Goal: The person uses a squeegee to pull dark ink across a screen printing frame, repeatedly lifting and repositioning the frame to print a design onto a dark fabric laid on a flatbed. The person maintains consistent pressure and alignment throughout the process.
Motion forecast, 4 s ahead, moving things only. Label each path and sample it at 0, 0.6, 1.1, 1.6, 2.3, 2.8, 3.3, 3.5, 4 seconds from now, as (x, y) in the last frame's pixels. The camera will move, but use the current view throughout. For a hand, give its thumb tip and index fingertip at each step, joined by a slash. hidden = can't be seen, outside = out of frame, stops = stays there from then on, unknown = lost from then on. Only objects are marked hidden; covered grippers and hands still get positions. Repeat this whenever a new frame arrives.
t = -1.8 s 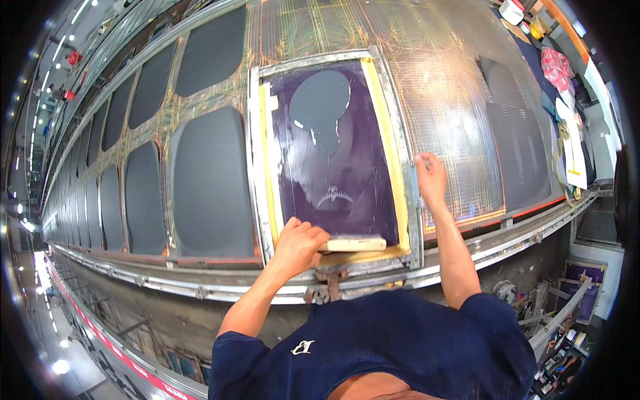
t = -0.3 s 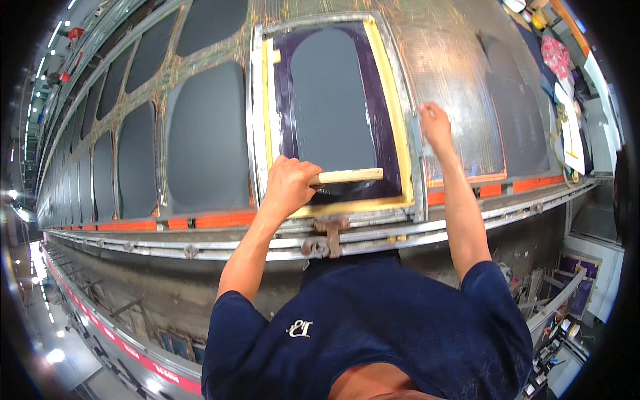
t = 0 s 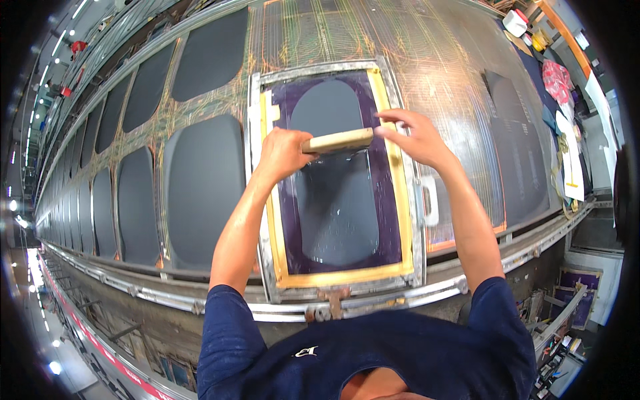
wooden-handled squeegee: (332, 143) (326, 64) (344, 164) (352, 253) (332, 117) (324, 72) (339, 149) (347, 227) (349, 252)
metal screen printing frame with purple mesh: (333, 175) (333, 175) (333, 175) (333, 175) (333, 175) (333, 175) (333, 175) (333, 175) (335, 162)
left hand: (315, 156)/(310, 145) (310, 78)/(307, 64) (326, 174)/(322, 166) (329, 257)/(333, 250) (312, 131)/(303, 123) (308, 87)/(302, 74) (316, 163)/(311, 152) (320, 235)/(321, 231) (317, 261)/(323, 252)
right hand: (379, 133)/(380, 118) (346, 73)/(345, 65) (367, 168)/(368, 160) (384, 249)/(373, 237) (357, 124)/(358, 116) (349, 80)/(349, 71) (363, 155)/(362, 144) (374, 226)/(370, 220) (428, 163)/(431, 165)

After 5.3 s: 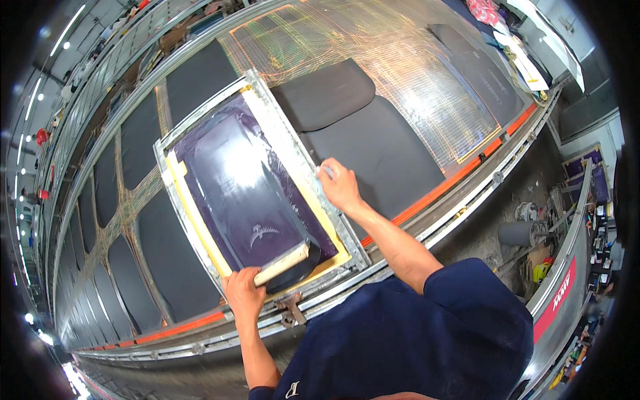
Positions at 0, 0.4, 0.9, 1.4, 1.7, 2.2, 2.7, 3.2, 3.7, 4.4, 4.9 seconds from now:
wooden-handled squeegee: (277, 268) (278, 283) (269, 296) (266, 296) (262, 288) (271, 263) (296, 288) (238, 179) (213, 139) (226, 151) (282, 266)
metal screen printing frame with purple mesh: (250, 190) (256, 192) (244, 184) (241, 182) (246, 194) (258, 206) (260, 203) (257, 203) stops
left hand: (260, 283)/(258, 271) (261, 296)/(259, 282) (254, 302)/(252, 289) (250, 305)/(246, 288) (251, 294)/(246, 281) (248, 282)/(251, 264) (273, 302)/(274, 289) (218, 196)/(219, 182) (201, 155)/(197, 147) (219, 172)/(213, 161) (268, 277)/(264, 273)
right hand: (318, 170)/(322, 170) (321, 187)/(325, 187) (313, 196)/(316, 186) (310, 192)/(314, 181) (307, 191)/(313, 179) (314, 173)/(320, 167) (317, 171)/(326, 164) (325, 177)/(329, 170) (238, 127)/(238, 104) (247, 154)/(243, 140) (305, 257)/(299, 252)

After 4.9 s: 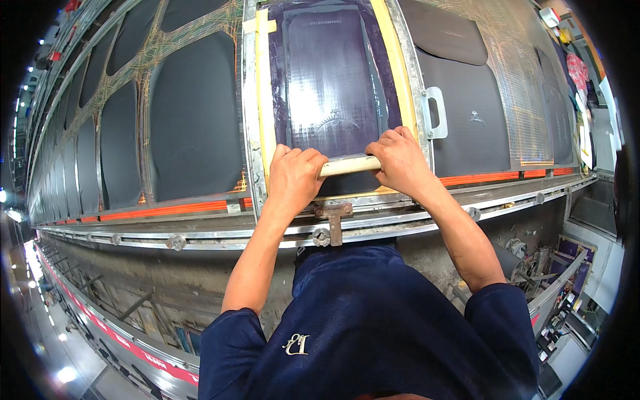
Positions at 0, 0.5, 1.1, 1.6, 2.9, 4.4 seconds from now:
wooden-handled squeegee: (348, 166) (325, 11) (327, 13) (349, 162) (195, 185) (204, 27)
metal screen printing frame with purple mesh: (335, 90) (335, 90) (335, 90) (335, 90) (214, 104) (215, 113)
left hand: (324, 173)/(324, 164) (306, 23)/(302, 11) (310, 27)/(306, 13) (326, 169)/(324, 160) (178, 195)/(176, 186) (191, 43)/(191, 32)
right hand: (377, 167)/(374, 158) (348, 21)/(350, 12) (348, 26)/(348, 14) (371, 170)/(375, 146) (274, 91)/(281, 91) (221, 29)/(224, 21)

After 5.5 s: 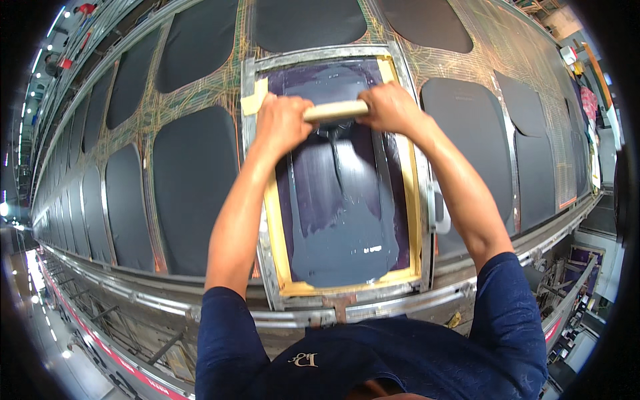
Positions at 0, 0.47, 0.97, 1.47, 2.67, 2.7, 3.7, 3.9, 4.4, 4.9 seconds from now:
wooden-handled squeegee: (335, 111) (326, 55) (351, 209) (359, 259) (207, 239) (205, 228) (194, 128) (204, 199) (198, 194) (194, 94)
metal screen printing frame with purple mesh: (338, 168) (338, 168) (338, 168) (341, 162) (217, 183) (216, 181) (216, 189) stops
left hand: (311, 126)/(310, 111) (311, 72)/(306, 56) (322, 218)/(325, 210) (325, 267)/(329, 256) (188, 243)/(189, 232) (185, 233)/(187, 222) (184, 146)/(181, 133) (190, 211)/(187, 202) (182, 203)/(180, 194) (184, 112)/(182, 98)
right hand: (363, 120)/(368, 109) (356, 65)/(358, 57) (380, 212)/(377, 200) (442, 166)/(445, 166) (283, 190)/(294, 188) (282, 192)/(293, 190) (211, 135)/(214, 120) (224, 206)/(223, 195) (220, 199)/(220, 188) (212, 101)/(216, 87)

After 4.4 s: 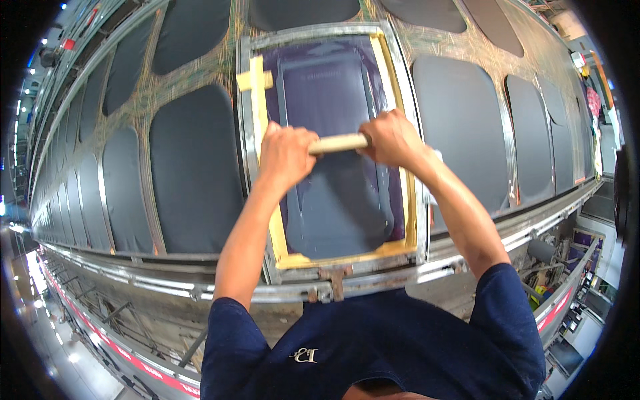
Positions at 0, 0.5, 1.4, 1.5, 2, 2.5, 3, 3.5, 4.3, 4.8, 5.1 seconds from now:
wooden-handled squeegee: (338, 144) (321, 38) (351, 230) (356, 232) (255, 236) (213, 265) (190, 117) (189, 78) (206, 228) (188, 74) (188, 94)
metal screen printing frame with purple mesh: (332, 142) (332, 142) (332, 142) (332, 141) (246, 145) (210, 162) (206, 167) stops
left hand: (315, 154)/(313, 143) (308, 54)/(301, 39) (319, 243)/(326, 225) (322, 242)/(326, 229) (231, 248)/(229, 235) (195, 265)/(195, 258) (171, 130)/(172, 118) (179, 95)/(176, 80) (191, 234)/(189, 225) (178, 92)/(176, 77) (178, 111)/(174, 99)
right hand: (365, 151)/(368, 138) (344, 49)/(345, 37) (432, 139)/(442, 135) (433, 137)/(438, 139) (339, 142)/(344, 144) (275, 155)/(285, 156) (232, 125)/(247, 108) (205, 81)/(209, 69) (228, 232)/(221, 222) (206, 77)/(210, 67) (204, 99)/(207, 87)

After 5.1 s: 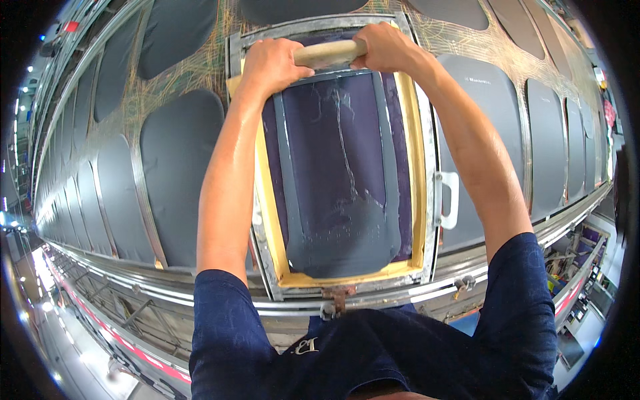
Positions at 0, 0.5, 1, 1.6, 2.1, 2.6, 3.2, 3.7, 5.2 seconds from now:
wooden-handled squeegee: (329, 54) (355, 245) (361, 252) (214, 269) (205, 232) (173, 98) (187, 139) (208, 237) (213, 254)
metal screen printing frame with purple mesh: (338, 155) (338, 155) (348, 146) (205, 158) (215, 170) (207, 176) stops
left hand: (310, 72)/(301, 55) (326, 253)/(331, 241) (321, 261)/(327, 247) (194, 278)/(194, 270) (184, 238)/(184, 227) (169, 113)/(165, 103) (175, 156)/(171, 144) (194, 242)/(190, 234) (196, 257)/(193, 246)
right hand: (357, 65)/(358, 52) (377, 248)/(381, 228) (457, 147)/(463, 150) (271, 168)/(282, 167) (280, 175)/(293, 174) (179, 102)/(186, 76) (203, 143)/(208, 131) (230, 240)/(225, 234) (239, 194)/(262, 176)

